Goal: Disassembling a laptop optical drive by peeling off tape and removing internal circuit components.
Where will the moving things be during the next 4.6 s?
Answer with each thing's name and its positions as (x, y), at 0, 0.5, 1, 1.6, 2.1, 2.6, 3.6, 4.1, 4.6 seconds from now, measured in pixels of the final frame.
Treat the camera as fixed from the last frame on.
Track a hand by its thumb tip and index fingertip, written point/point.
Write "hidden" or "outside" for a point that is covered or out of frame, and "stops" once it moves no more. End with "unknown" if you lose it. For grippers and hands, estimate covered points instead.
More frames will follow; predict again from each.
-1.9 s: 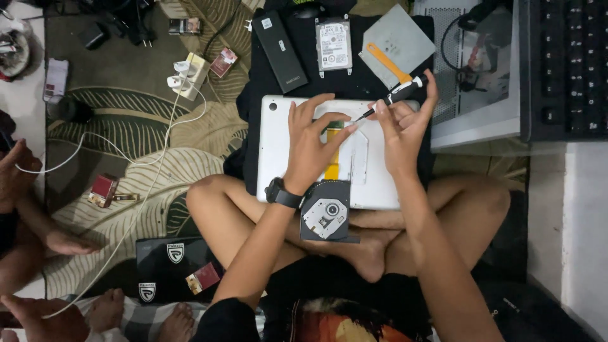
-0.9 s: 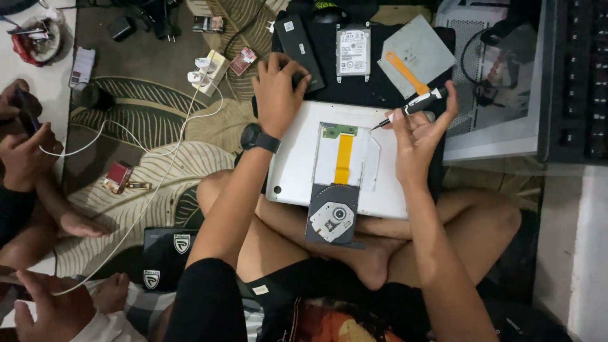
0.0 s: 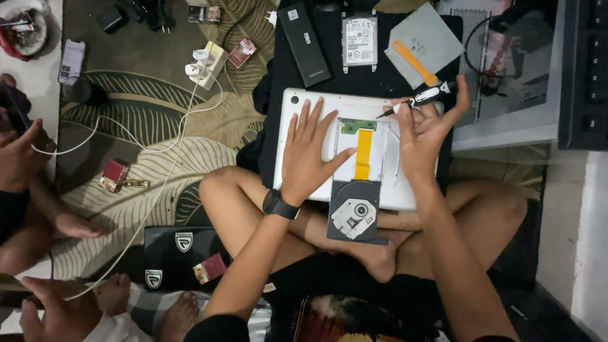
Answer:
black and white precision screwdriver: (418, 99) (370, 107) (366, 108) (347, 123) (357, 120) stops
right hand: (407, 105)/(465, 80) (357, 119)/(391, 83) (357, 120)/(386, 84) (346, 132)/(348, 111) (346, 131)/(362, 104) (346, 129)/(364, 102) (352, 130)/(367, 101) stops

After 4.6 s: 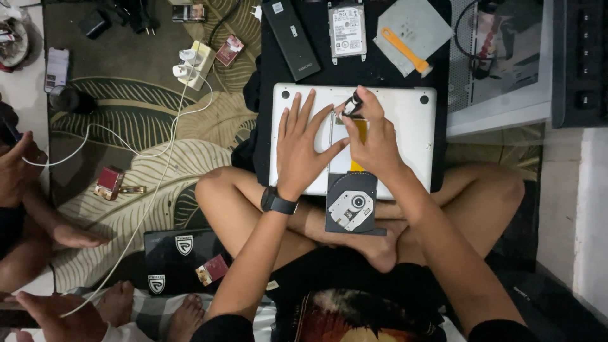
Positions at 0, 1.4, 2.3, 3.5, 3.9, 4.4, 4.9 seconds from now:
black and white precision screwdriver: (351, 105) (372, 98) (433, 100) (427, 106) (419, 108) (409, 112) (419, 111)
small green circuit board: (339, 119) (339, 119) (339, 119) (339, 119) (361, 116) (360, 117) (355, 120)
left hand: (349, 140)/(332, 106) (340, 131)/(335, 127) (322, 97)/(321, 94) (352, 116)/(348, 106) (350, 112)/(352, 111) (350, 113)/(351, 112) (348, 131)/(340, 112)
right hand: (344, 120)/(359, 89) (359, 111)/(403, 68) (420, 108)/(475, 79) (418, 110)/(465, 77) (405, 112)/(450, 72) (392, 119)/(431, 79) (407, 113)/(460, 82)

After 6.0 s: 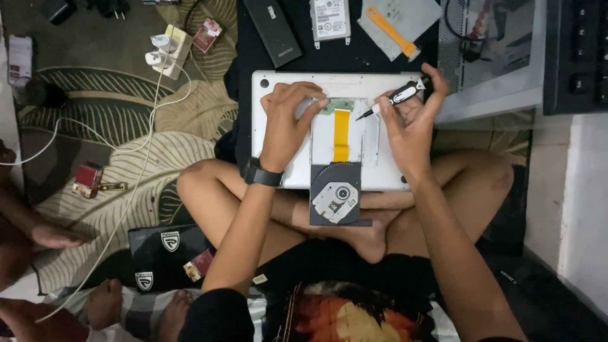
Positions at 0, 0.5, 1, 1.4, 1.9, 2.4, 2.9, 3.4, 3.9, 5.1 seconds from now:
black and white precision screwdriver: (395, 99) (396, 99) (392, 102) (387, 103) (403, 97) (346, 53) (339, 64) stops
small green circuit board: (338, 105) (340, 105) (341, 102) (338, 100) (317, 83) (311, 74) (311, 71) (315, 67) (330, 121) (347, 198)
small orange cleaning brush: (392, 33) (392, 33) (392, 33) (392, 33) (392, 33) (392, 33) (392, 33) (395, 29) (422, 224) (386, 263)
left hand: (328, 104)/(326, 99) (337, 106)/(334, 95) (338, 107)/(338, 101) (335, 102)/(334, 95) (314, 83)/(310, 78) (322, 90)/(307, 61) (322, 87)/(307, 57) (321, 84)/(313, 66) (330, 141)/(318, 113) (343, 223)/(342, 197)
right hand: (384, 104)/(425, 68) (385, 105)/(424, 67) (381, 107)/(416, 68) (377, 109)/(405, 72) (397, 96)/(433, 74) (350, 61)/(354, 45) (402, 16)/(398, 4) (409, 38)/(411, 31) (385, 198)/(394, 193) (361, 221)/(357, 225)

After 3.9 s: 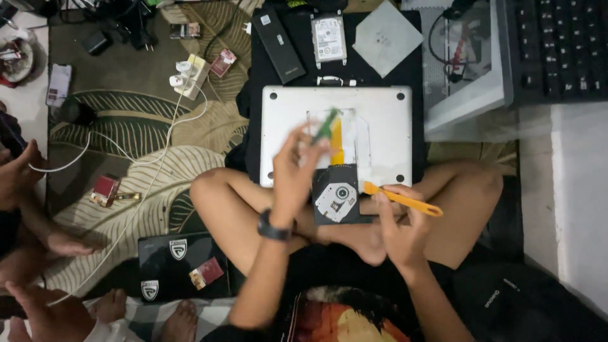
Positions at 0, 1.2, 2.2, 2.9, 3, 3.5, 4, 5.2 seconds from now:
small green circuit board: (325, 127) (342, 199) (341, 212) (344, 213) (344, 213) (333, 202) (336, 195) (336, 200)
small orange cleaning brush: (401, 199) (369, 231) (391, 216) (382, 213) (381, 213) (390, 210) (368, 219) (377, 213)
left hand: (325, 144)/(314, 119) (338, 220)/(336, 195) (340, 236)/(336, 209) (335, 235)/(337, 211) (335, 227)/(334, 210) (330, 220)/(323, 199) (333, 214)/(331, 195) (337, 215)/(336, 198)
right hand: (377, 196)/(384, 191) (353, 216)/(350, 219) (368, 216)/(361, 196) (359, 212)/(354, 210) (357, 207)/(350, 210) (391, 196)/(361, 200) (350, 206)/(351, 202) (366, 194)/(363, 194)

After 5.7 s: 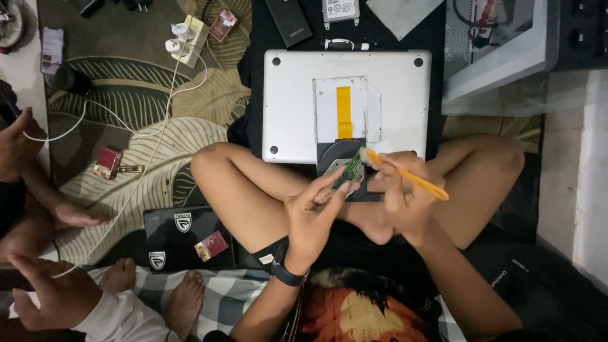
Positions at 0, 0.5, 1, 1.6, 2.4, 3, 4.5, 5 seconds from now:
small green circuit board: (351, 169) (352, 177) (346, 179) (347, 190) (355, 169) (353, 171) (354, 201) (356, 204)
small orange cleaning brush: (405, 174) (437, 166) (382, 185) (405, 170) (387, 170) (397, 166) (428, 191) (429, 191)
left hand: (345, 187)/(343, 169) (344, 195)/(342, 175) (337, 176)/(321, 148) (338, 172)/(347, 164) (366, 190)/(356, 158) (360, 186)/(352, 159) (357, 199)/(356, 202) (358, 202)/(359, 203)
right hand: (386, 160)/(382, 160) (429, 156)/(412, 158) (359, 179)/(363, 165) (384, 163)/(382, 157) (369, 161)/(368, 158) (378, 156)/(375, 156) (379, 203)/(373, 189) (380, 209)/(377, 196)

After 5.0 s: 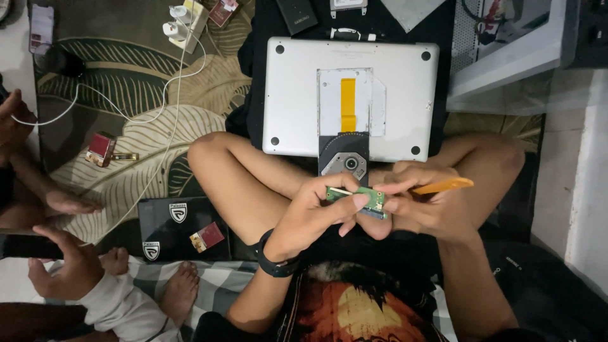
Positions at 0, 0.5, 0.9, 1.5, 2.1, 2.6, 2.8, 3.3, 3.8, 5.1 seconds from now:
small green circuit board: (358, 200) (359, 201) (354, 197) (356, 201) (356, 200) (346, 155) (352, 159) (349, 155) (354, 158) (355, 154)
small orange cleaning brush: (433, 188) (432, 186) (434, 221) (439, 220) (442, 219) (441, 176) (425, 182) (417, 178) (402, 170) (429, 151)
left hand: (361, 198)/(362, 199) (361, 200)/(361, 204) (362, 198)/(357, 202) (363, 199)/(359, 209) (360, 197)/(358, 210) (330, 166)/(347, 152) (344, 171)/(349, 145) (342, 168)/(345, 144) (348, 170)/(354, 149) (347, 166)/(342, 153)
right hand: (382, 206)/(380, 192) (382, 203)/(381, 192) (382, 209)/(388, 195) (379, 197)/(391, 196) (384, 197)/(394, 207) (439, 165)/(396, 172) (403, 176)/(393, 173) (397, 166)/(391, 161) (381, 166)/(378, 162) (409, 140)/(399, 144)

